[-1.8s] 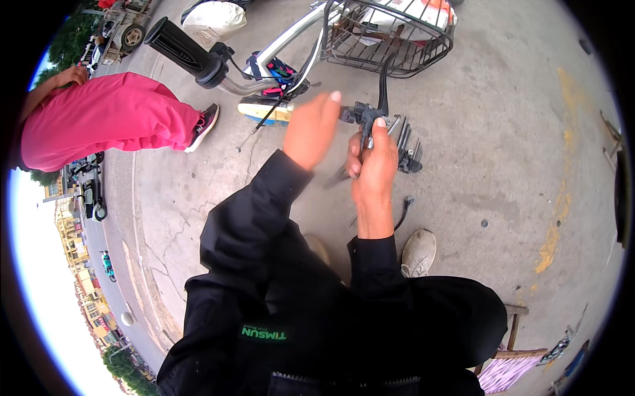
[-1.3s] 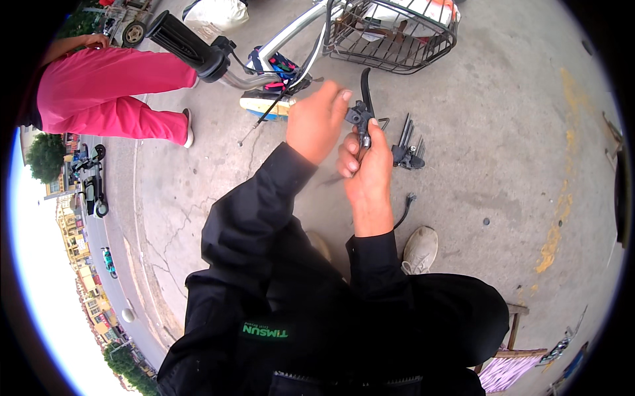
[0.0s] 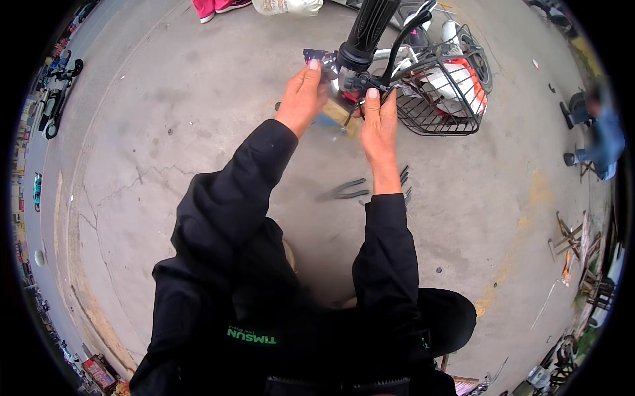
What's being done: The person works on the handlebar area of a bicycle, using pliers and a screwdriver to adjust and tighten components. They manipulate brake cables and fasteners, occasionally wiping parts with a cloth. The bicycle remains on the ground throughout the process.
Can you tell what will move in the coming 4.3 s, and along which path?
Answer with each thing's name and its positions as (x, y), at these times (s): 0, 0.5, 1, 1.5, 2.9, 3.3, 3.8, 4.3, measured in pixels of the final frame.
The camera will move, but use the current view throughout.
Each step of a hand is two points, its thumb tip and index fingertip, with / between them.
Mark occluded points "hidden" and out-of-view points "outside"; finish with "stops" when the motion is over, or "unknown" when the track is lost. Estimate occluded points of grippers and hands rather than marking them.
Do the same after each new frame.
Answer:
left hand: (316, 60)/(334, 77) (334, 66)/(352, 66) (339, 68)/(358, 61) (336, 66)/(357, 57) (333, 59)/(342, 68) (329, 60)/(326, 69) (327, 58)/(327, 68) (324, 59)/(328, 64)
right hand: (373, 86)/(366, 84) (380, 85)/(369, 82) (380, 87)/(374, 77) (370, 88)/(376, 72) (368, 88)/(371, 74) (365, 88)/(361, 78) (367, 86)/(363, 86) (363, 84)/(359, 80)

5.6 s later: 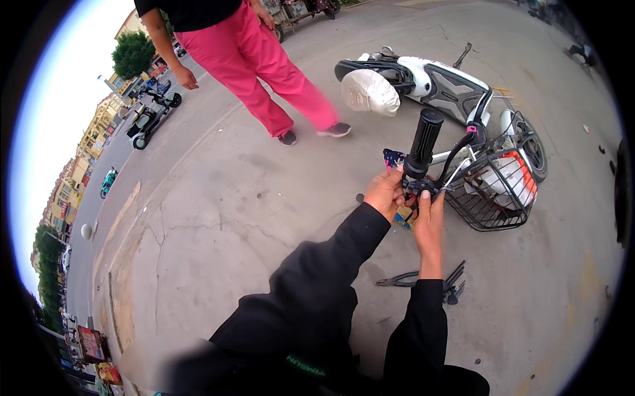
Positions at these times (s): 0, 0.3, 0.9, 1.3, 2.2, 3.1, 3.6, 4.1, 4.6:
left hand: (396, 169)/(406, 170) (405, 161)/(408, 169) (395, 164)/(397, 172) (383, 177)/(389, 179) (393, 176)/(396, 171) (393, 178)/(396, 168) (394, 180)/(397, 170) (397, 179)/(396, 170) (398, 186)/(400, 178)

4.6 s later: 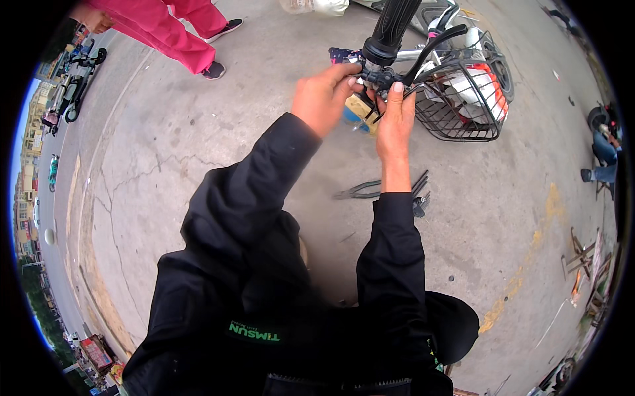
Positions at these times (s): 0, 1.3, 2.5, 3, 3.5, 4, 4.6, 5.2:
left hand: (353, 79)/(355, 69) (346, 70)/(342, 57) (346, 67)/(345, 60) (344, 64)/(345, 60) (347, 67)/(350, 66) (352, 70)/(355, 69) (364, 73)/(365, 66) (358, 74)/(356, 60)

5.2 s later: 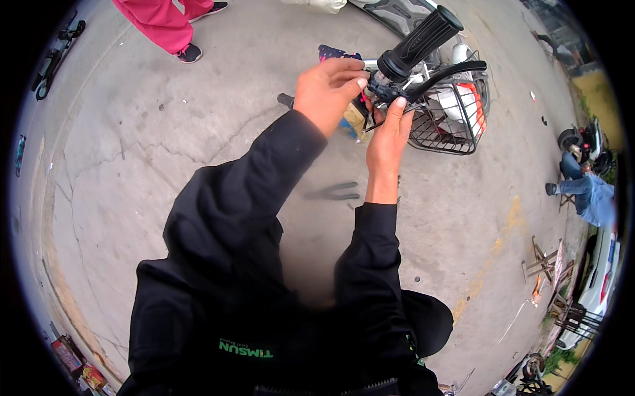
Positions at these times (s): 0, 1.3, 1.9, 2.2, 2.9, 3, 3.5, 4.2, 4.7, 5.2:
black brake lever assembly: (412, 93) (395, 82) (407, 91) (416, 97) (415, 96) (414, 95) (405, 92) (406, 95) (406, 92) (406, 98)
L-shaped hex key: hidden hidden (306, 68) (365, 84) (363, 84) (362, 84) (327, 108) (343, 63) (343, 81) (335, 93)
left hand: (363, 82)/(360, 67) (408, 115)/(411, 101) (315, 33)/(313, 36) (355, 75)/(352, 80) (354, 78)/(353, 85) (354, 76)/(353, 86) (341, 92)/(350, 93) (339, 72)/(353, 58) (335, 84)/(347, 73) (332, 109)/(335, 99)
right hand: (405, 98)/(400, 84) (349, 102)/(361, 95) (398, 93)/(389, 84) (407, 97)/(399, 86) (408, 96)/(399, 86) (407, 95)/(398, 86) (399, 93)/(387, 87) stops

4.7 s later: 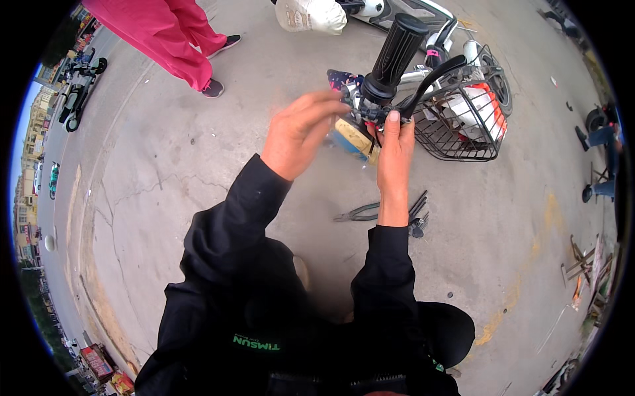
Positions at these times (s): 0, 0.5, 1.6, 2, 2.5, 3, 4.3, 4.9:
black brake lever assembly: (407, 110) (409, 116) (390, 102) (394, 106) (403, 112) (404, 111) (405, 110) (406, 105)
L-shaped hex key: (337, 112) (336, 123) (316, 120) (317, 117) (342, 80) (328, 138) (328, 114) hidden
left hand: (330, 116)/(340, 103) (334, 140)/(337, 128) (304, 122)/(319, 110) (320, 129)/(322, 118) (315, 64)/(337, 62) (328, 139)/(333, 137) (327, 112)/(329, 109) (336, 164)/(330, 165)
right hand: (396, 113)/(389, 107) (397, 117)/(390, 110) (381, 109)/(375, 111) (387, 110)/(380, 110) (392, 110)/(382, 108) (394, 111)/(384, 108) (394, 112)/(386, 109) (398, 109)/(387, 102)

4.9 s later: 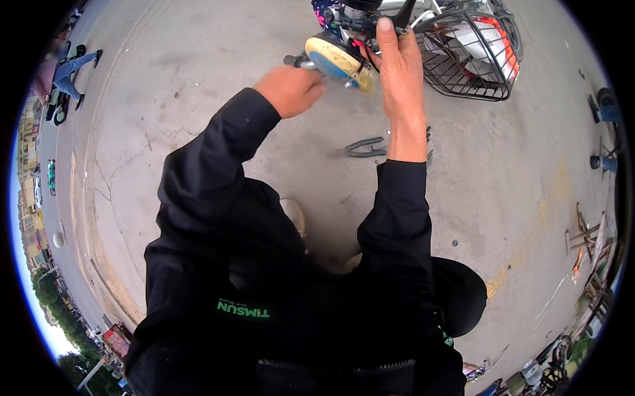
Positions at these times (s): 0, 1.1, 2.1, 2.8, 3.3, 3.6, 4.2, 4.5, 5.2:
black brake lever assembly: (401, 20) (375, 21) (417, 33) (406, 30) stops
L-shaped hex key: hidden hidden (323, 93) (323, 35) (333, 25) (330, 26) (334, 29) (312, 67) (329, 29)
left hand: (323, 92)/(318, 94) (371, 161)/(370, 154) (319, 104)/(321, 92) (318, 18)/(325, 20) (325, 18)/(330, 23) (322, 20)/(330, 28) (329, 22)/(332, 33) (332, 32)/(340, 38) (327, 32)/(329, 26)
right hand: (390, 21)/(377, 19) (367, 28)/(365, 26) (405, 32)/(399, 27) (387, 27)/(381, 29) (391, 27)/(385, 27) stops

